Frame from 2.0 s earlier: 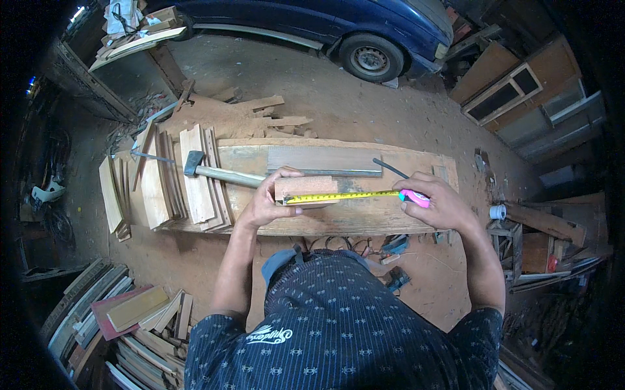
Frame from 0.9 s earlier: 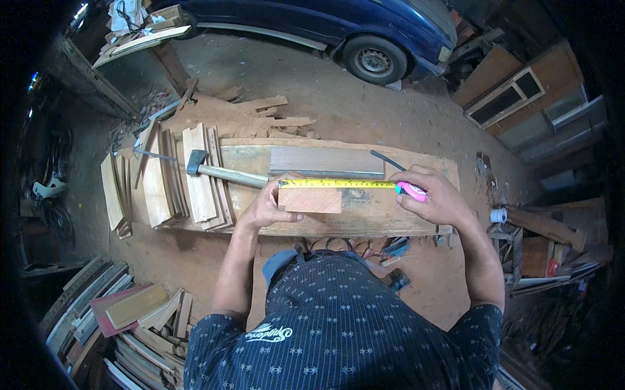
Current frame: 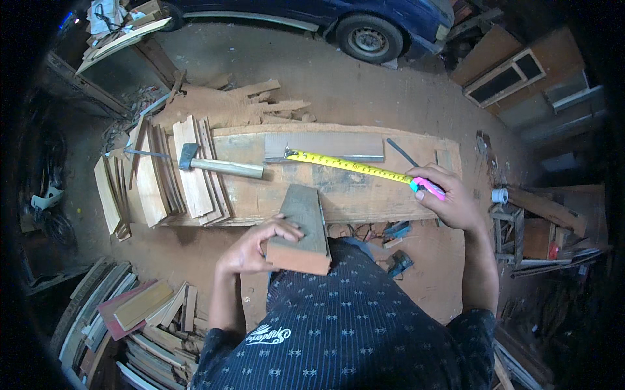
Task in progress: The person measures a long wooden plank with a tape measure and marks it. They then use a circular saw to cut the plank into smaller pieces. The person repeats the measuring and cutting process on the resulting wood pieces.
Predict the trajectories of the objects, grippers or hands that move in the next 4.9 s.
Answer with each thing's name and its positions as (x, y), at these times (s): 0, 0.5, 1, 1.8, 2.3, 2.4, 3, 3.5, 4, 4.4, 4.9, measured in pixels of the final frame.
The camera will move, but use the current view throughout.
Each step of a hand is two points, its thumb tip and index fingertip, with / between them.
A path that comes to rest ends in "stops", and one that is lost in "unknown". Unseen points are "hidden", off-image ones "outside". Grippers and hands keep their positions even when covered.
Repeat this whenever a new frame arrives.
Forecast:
thick grey-brown wooden plank: (302, 224) (302, 228) (328, 217) (333, 223) (278, 235) (278, 240) (280, 243) (280, 242) (282, 242) (286, 240) (290, 234)
pink and teal tape measure: (427, 188) (413, 194) (417, 202) (419, 208) (395, 213) (385, 215) (357, 236) (357, 239) (364, 238) stops
dark carpenter's pencil: (402, 153) (390, 163) hidden hidden (381, 188) (374, 193) (345, 219) (346, 223) (351, 219) stops
left hand: (287, 268)/(295, 239) (287, 274)/(295, 248) (337, 259)/(333, 227) (339, 265)/(340, 240) (258, 280)/(242, 259) (253, 285)/(242, 263) (255, 289)/(248, 267) (253, 288)/(246, 267) (265, 275)/(265, 245) (271, 269)/(270, 242) (274, 264)/(267, 216)
right hand: (417, 196)/(410, 177) (407, 202)/(399, 186) (418, 196)/(408, 184) (423, 199)/(412, 191) (391, 208)/(387, 201) (380, 213)/(376, 207) (351, 239)/(349, 231) (349, 242)/(348, 234) (358, 237)/(355, 231) stops

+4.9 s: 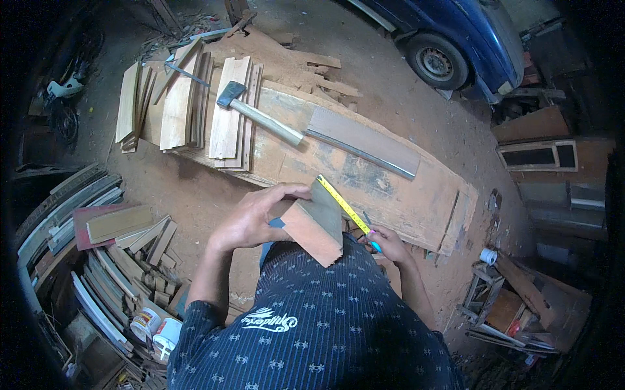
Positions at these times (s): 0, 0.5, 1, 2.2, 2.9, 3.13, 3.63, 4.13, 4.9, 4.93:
thick grey-brown wooden plank: (320, 214) (332, 213) (310, 184) (377, 135) (378, 139) stops
pink and teal tape measure: (373, 242) (376, 239) (386, 230) (397, 193) stops
dark carpenter's pencil: (367, 219) (370, 217) (384, 214) hidden hidden hidden hidden hidden hidden hidden
left hand: (294, 239)/(308, 189) (310, 233)/(320, 168) (274, 213)/(274, 171) (247, 214)/(239, 210) (283, 263)/(280, 266) (277, 264)/(277, 269) (253, 267)/(253, 269) (195, 254)/(198, 256) (170, 114)/(160, 110) (171, 108)/(162, 105)
right hand: (368, 236)/(365, 231) (373, 233)/(368, 229) (385, 222)/(390, 214) (379, 156)/(388, 130) (374, 172)/(376, 158) (373, 186)/(374, 175) (340, 174)/(341, 166) (312, 146)/(318, 140) (282, 60)/(291, 56) (280, 58)/(290, 55)

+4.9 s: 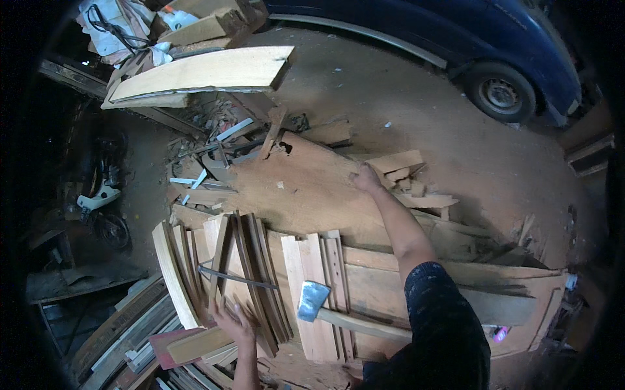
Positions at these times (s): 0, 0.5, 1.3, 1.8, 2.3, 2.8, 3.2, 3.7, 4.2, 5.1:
dark reddish-brown board: hidden hidden (368, 162) (325, 156) (318, 183) (275, 196) (275, 196) (275, 196) hidden hidden
long pale rough-edged plank: hidden hidden hidden hidden hidden hidden hidden (353, 215) (336, 211) (303, 205)
dusty narrow wooden slat: hidden hidden hidden hidden hidden hidden hidden hidden (445, 219) (385, 205)
left hand: (237, 308)/(222, 302) (241, 293)/(228, 288) stops
right hand: (349, 174)/(359, 163) (337, 169)/(346, 161) (383, 170)/(378, 160) (350, 158)/(351, 151) (325, 174)/(330, 168) (336, 187)/(344, 171) (363, 210)/(366, 191) (392, 225)/(389, 214) (373, 227)/(374, 210) (362, 206)/(364, 196)

